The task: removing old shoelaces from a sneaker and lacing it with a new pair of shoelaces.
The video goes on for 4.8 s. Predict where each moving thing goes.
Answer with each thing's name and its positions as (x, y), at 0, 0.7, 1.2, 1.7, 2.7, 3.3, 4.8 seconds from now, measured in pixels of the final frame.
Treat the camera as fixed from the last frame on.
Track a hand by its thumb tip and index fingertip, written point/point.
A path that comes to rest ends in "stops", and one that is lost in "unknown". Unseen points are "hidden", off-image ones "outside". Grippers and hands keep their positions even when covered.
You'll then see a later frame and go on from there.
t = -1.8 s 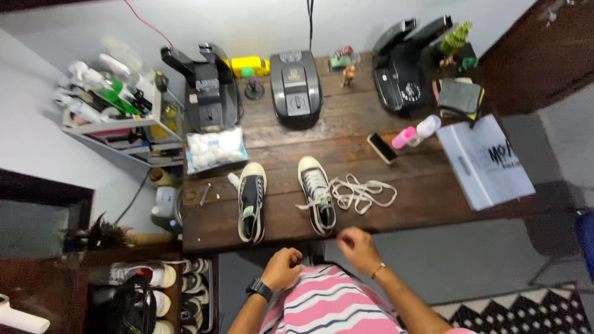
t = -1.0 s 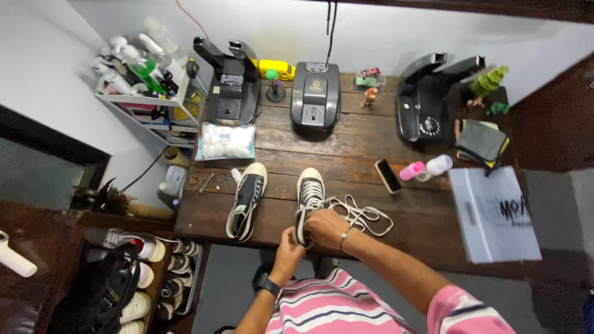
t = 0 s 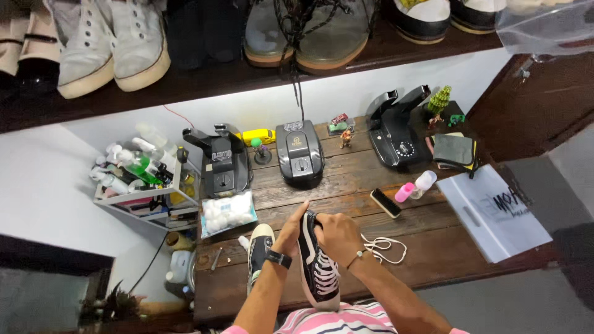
black high-top sneaker with white laces: (319, 263) (319, 262) (329, 265) (323, 269) (309, 257) (323, 257) (330, 257)
blue shoe tree with metal spring: hidden (322, 208) (328, 203) (352, 210) (334, 202) stops
left hand: (309, 202)/(317, 218) (309, 212)/(316, 217) (326, 208)/(323, 218) (314, 220)/(322, 228) (272, 219)/(285, 218) (328, 304)/(317, 277) (315, 272)/(312, 268)
right hand: (317, 227)/(320, 229) (327, 226)/(328, 214) (316, 213)/(325, 214) (349, 216)/(355, 214) (352, 231)/(344, 242) (318, 220)/(319, 214) (345, 261)/(357, 273)

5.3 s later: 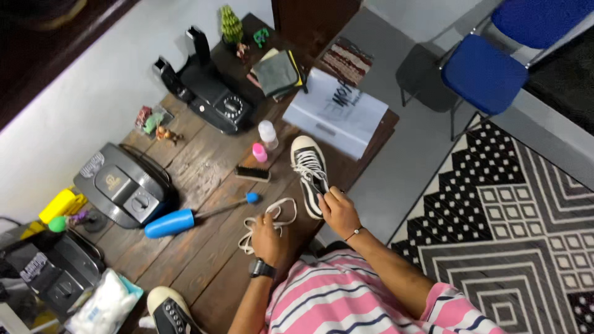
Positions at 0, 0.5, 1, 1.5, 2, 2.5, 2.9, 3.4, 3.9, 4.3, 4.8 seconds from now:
black high-top sneaker with white laces: (311, 175) (328, 167) stops
black high-top sneaker with green tongue label: (173, 314) (173, 314) (173, 314) (172, 285) (189, 305) (185, 312) (220, 276) (221, 274) (213, 281) (182, 307) (182, 307)
loose white shoelace: (267, 223) (266, 221) (279, 231) (255, 250) (258, 249) (258, 249) (258, 249) (249, 246) (247, 244) (219, 262) (191, 274)
left hand: (284, 228)/(273, 217) (287, 225)/(277, 204) (277, 217)/(276, 218) (147, 327)/(137, 326) (156, 318)/(151, 320) (160, 317)/(145, 317) (199, 273)/(186, 271) (217, 273)/(189, 268) (202, 279)/(188, 274) (183, 293)/(180, 287) (154, 303)/(154, 302)
right hand: (318, 194)/(330, 209) (319, 197)/(325, 198) (280, 222)/(266, 215) (248, 237)/(245, 246) (232, 257)/(229, 233) outside (231, 290)/(229, 294) (260, 287)/(229, 264) (230, 252)/(225, 248) (204, 280)/(208, 274) (170, 280)/(185, 290)

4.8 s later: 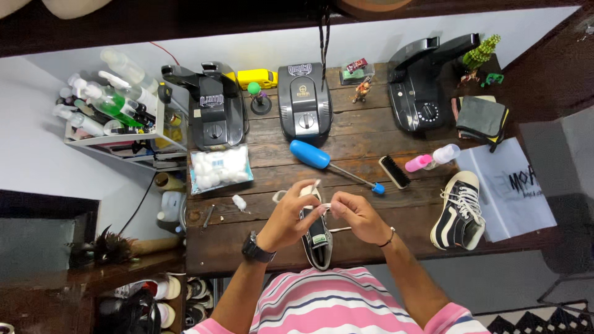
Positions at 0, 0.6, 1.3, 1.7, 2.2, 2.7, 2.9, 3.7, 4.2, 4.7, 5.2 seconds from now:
loose white shoelace: (320, 207) (309, 184) (327, 191) (333, 196) (368, 182) (342, 182) (328, 179) (281, 164) (344, 168) (350, 168) (349, 167)
left hand: (324, 207)/(319, 207) (187, 187)/(189, 200) (258, 190)/(266, 198) (306, 191)/(307, 204) (253, 192)/(258, 201) (182, 194)/(191, 202) (169, 194)/(171, 196) (79, 194)/(85, 196) (273, 183)/(269, 186) (297, 209)/(298, 202) (298, 208)/(294, 202)
right hand: (333, 200)/(334, 217) (436, 171)/(436, 184) (405, 172)/(402, 169) (349, 184)/(352, 189) (480, 172)/(489, 176) (477, 173)/(484, 180) (469, 166)/(477, 175) (411, 142)/(418, 149) (335, 192)/(334, 188) (323, 200)/(322, 199) (319, 201)/(318, 198)

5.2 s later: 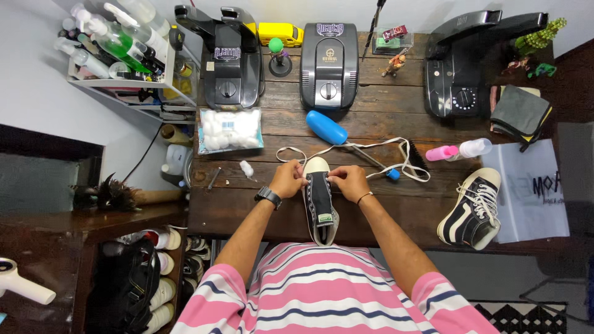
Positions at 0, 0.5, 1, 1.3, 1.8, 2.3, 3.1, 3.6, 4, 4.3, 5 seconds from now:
loose white shoelace: (365, 147) (366, 147) (366, 146) (366, 146) (369, 147) (367, 146) (332, 263) (381, 193) (329, 179) (329, 174) (317, 198)
left hand: (306, 182)/(302, 175) (310, 180)/(307, 181) (304, 181)/(310, 174) (307, 184)/(309, 184) (322, 176)/(324, 175) (315, 175)/(317, 171) (311, 165)/(311, 165) (334, 214)/(335, 211) (329, 175)/(330, 172) (330, 174)/(333, 171) (317, 172)/(316, 164)
right hand: (328, 178)/(328, 175) (324, 182)/(331, 178) (330, 179)/(328, 177) (329, 181)/(322, 178) (328, 173)/(326, 171) (319, 178)/(316, 175) (361, 315)/(369, 311) (453, 165)/(451, 178) (323, 199)/(333, 171) (321, 176)/(326, 185) (323, 211)/(327, 213)

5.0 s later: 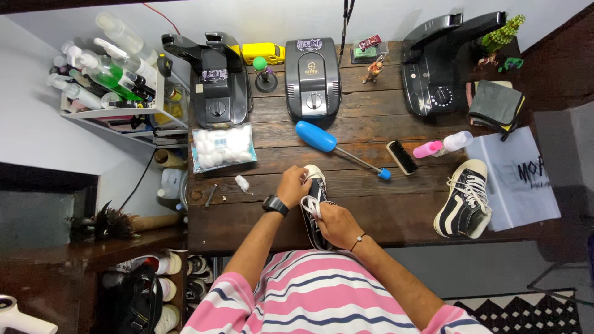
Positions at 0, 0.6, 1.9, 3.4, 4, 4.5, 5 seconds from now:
loose white shoelace: (311, 205) (310, 195) (309, 200) (332, 202) (342, 164) (335, 195) (370, 196)
left hand: (309, 180)/(307, 172) (305, 171)/(307, 166) (321, 177)/(319, 178) (327, 179)/(324, 174) (325, 194)/(324, 185) (265, 191)/(258, 208) (314, 194)/(308, 197)
right hand: (317, 216)/(322, 218) (317, 208)/(321, 210) (316, 214)/(319, 213) (323, 210)/(331, 227) (329, 163)/(322, 173) (397, 163)/(393, 170) (324, 194)/(326, 190)

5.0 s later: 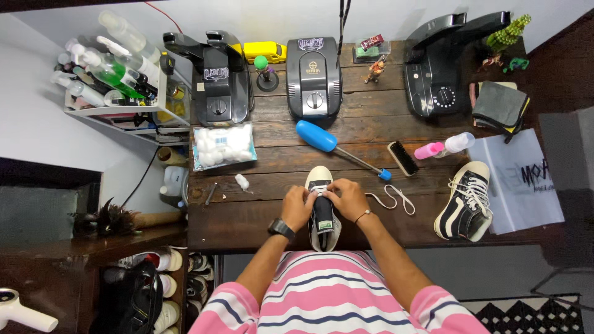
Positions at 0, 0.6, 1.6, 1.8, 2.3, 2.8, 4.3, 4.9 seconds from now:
loose white shoelace: (371, 196) (372, 199) (347, 212) (336, 199) (338, 185) (343, 178) (371, 191) (371, 191)
left hand: (315, 192)/(309, 195) (306, 194)/(302, 199) (325, 192)/(316, 167) (327, 182)/(320, 165) (310, 188)/(310, 184) (295, 193)/(297, 190) (311, 194)/(307, 190) (307, 199)/(308, 193)
right hand: (325, 192)/(328, 189) (335, 187)/(337, 190) (317, 166)/(321, 181) (321, 164)/(325, 177) (356, 151)/(352, 171) (383, 143)/(375, 168) (317, 196)/(317, 195) (313, 197)/(314, 198)

